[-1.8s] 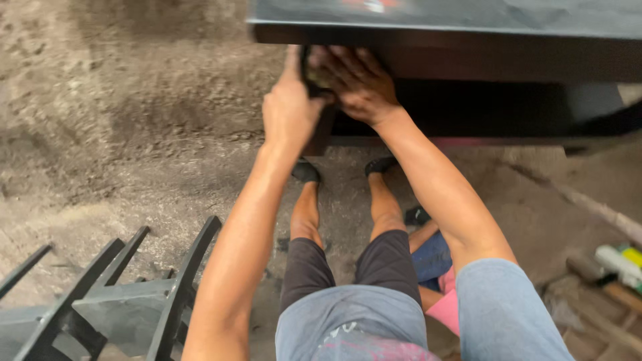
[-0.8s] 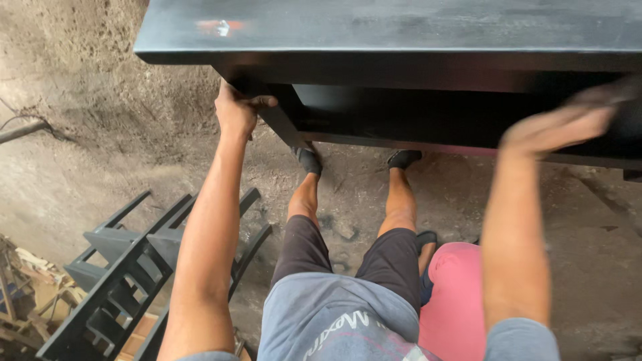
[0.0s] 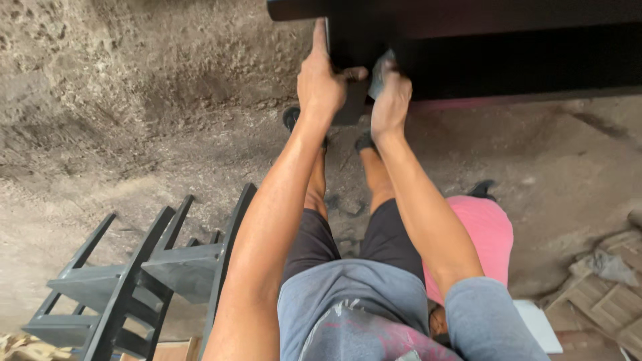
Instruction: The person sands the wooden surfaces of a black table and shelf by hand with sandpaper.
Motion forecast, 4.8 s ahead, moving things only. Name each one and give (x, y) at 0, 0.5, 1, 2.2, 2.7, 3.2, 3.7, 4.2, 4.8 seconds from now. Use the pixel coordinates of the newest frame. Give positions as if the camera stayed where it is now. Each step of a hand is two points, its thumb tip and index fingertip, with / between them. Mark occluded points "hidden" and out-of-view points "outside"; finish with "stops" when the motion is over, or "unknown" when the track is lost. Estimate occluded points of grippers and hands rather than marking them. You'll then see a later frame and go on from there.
gray sandpaper sheet: (381, 74) (370, 56) (361, 87) (378, 48) (429, 90) (446, 86) (465, 29) (459, 70) (409, 138)
left hand: (361, 73)/(316, 12) (357, 59)/(326, 11) (354, 64)/(329, 10) (360, 46)/(336, 21) (348, 68)/(317, 5) (342, 54)/(343, 5) unknown
right hand: (392, 74)/(382, 68) (373, 63)/(368, 56) (365, 70)/(360, 57) (388, 54)/(378, 42) (447, 103)/(428, 87) (446, 105)/(450, 68) (454, 48)/(480, 33) (446, 92)/(468, 88) (409, 127)/(399, 122)

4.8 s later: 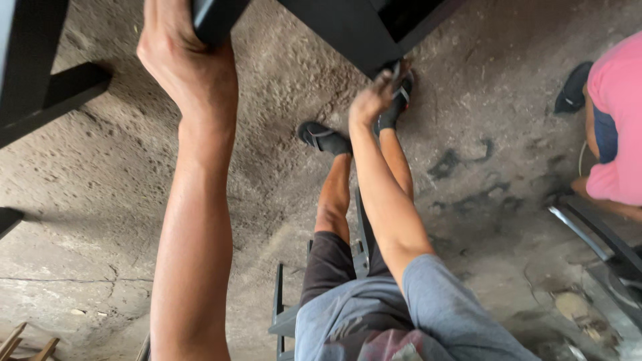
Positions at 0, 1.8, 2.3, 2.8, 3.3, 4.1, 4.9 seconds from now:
gray sandpaper sheet: (393, 74) hidden hidden hidden (440, 117) (470, 130) (479, 137)
left hand: (206, 7)/outside (237, 125)/(180, 137) (237, 152)/(186, 167) (242, 109)/(184, 130) (275, 65)/(210, 70) (301, 134)/(257, 118) (327, 226)/(261, 188)
right hand: (378, 71)/(373, 70) outside unknown

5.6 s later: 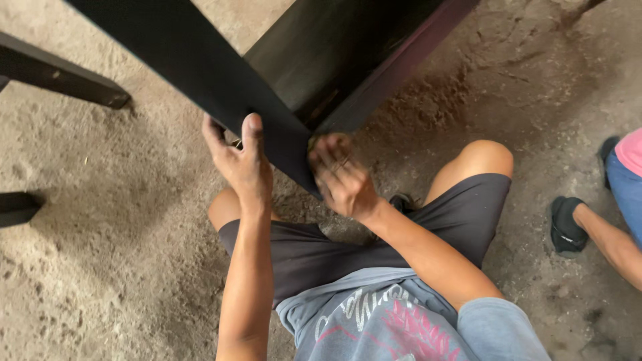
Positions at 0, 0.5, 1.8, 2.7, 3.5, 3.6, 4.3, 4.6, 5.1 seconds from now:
gray sandpaper sheet: (321, 148) (379, 86) (351, 199) hidden (364, 153) (354, 138) (390, 71) (398, 69) (388, 71)
small folded sandpaper piece: (236, 143) (239, 142) (232, 135) hidden (269, 142) (272, 141) (283, 139) (289, 142) (291, 138)
left hand: (257, 117)/(219, 102) (261, 120)/(223, 103) (256, 118)/(206, 100) (233, 130)/(235, 120) (296, 118)/(237, 103) (301, 121)/(242, 105) (315, 123)/(257, 103) (320, 123)/(259, 103) (321, 121)/(261, 100)
right hand: (344, 140)/(336, 138) (356, 122)/(356, 119) (362, 214)/(354, 194) (160, 59)/(164, 42) (358, 143)/(345, 141) (356, 141)/(345, 141) (367, 115)/(362, 82) (392, 84)/(391, 57) (375, 99)/(370, 92)

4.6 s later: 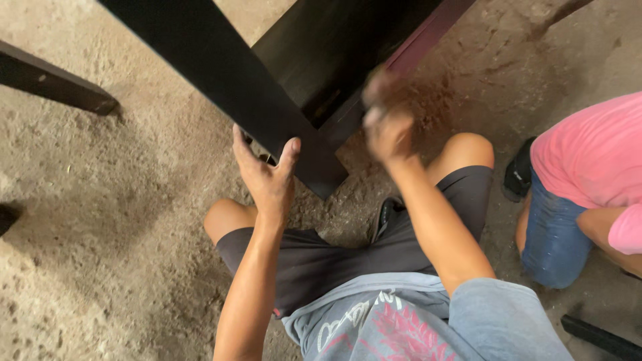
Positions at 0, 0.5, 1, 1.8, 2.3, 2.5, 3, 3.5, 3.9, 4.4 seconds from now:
gray sandpaper sheet: (373, 92) (364, 92) (336, 143) (370, 108) (406, 90) (442, 82) (427, 161) (519, 131) (593, 61) outside
small folded sandpaper piece: (267, 158) (269, 155) (275, 153) (284, 136) (290, 130) (295, 136) hidden hidden hidden hidden
left hand: (298, 140)/(237, 119) (300, 139)/(239, 117) (299, 137)/(243, 112) (315, 124)/(263, 92) (325, 123)/(280, 87) (327, 127)/(279, 96) (404, 152)/(424, 130) (457, 125)/(464, 77) (470, 83)/(487, 53) (503, 90)/(489, 52)
right hand: (368, 106)/(367, 81) (352, 118)/(347, 111) (333, 155)/(325, 136) (360, 135)/(364, 105) (400, 107)/(408, 78) (436, 107)/(435, 93) (424, 173)/(412, 148) (524, 144)/(514, 114) (587, 78)/(592, 46) outside

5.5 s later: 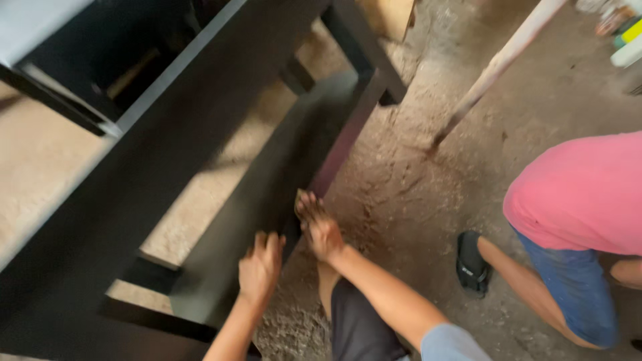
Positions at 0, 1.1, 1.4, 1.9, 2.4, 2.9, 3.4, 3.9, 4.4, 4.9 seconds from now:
gray sandpaper sheet: (302, 204) (271, 148) (181, 167) hidden hidden hidden hidden hidden hidden (345, 178)
left hand: (280, 240)/(272, 244) (180, 146)/(152, 149) (164, 144)/(142, 150) (165, 144)/(143, 152) (163, 139)/(139, 146) (219, 71)/(200, 72) (227, 64)/(208, 63) (226, 64)/(207, 62) (221, 58)/(206, 62) (219, 60)/(202, 63)
right hand: (304, 222)/(299, 203) (267, 156)/(275, 145) (169, 184)/(179, 159) (202, 154)/(213, 133) (224, 127)/(231, 104) (241, 98)/(247, 76) (249, 64)/(261, 46) (234, 73)/(248, 60) (238, 67)/(251, 55) (342, 185)/(343, 176)

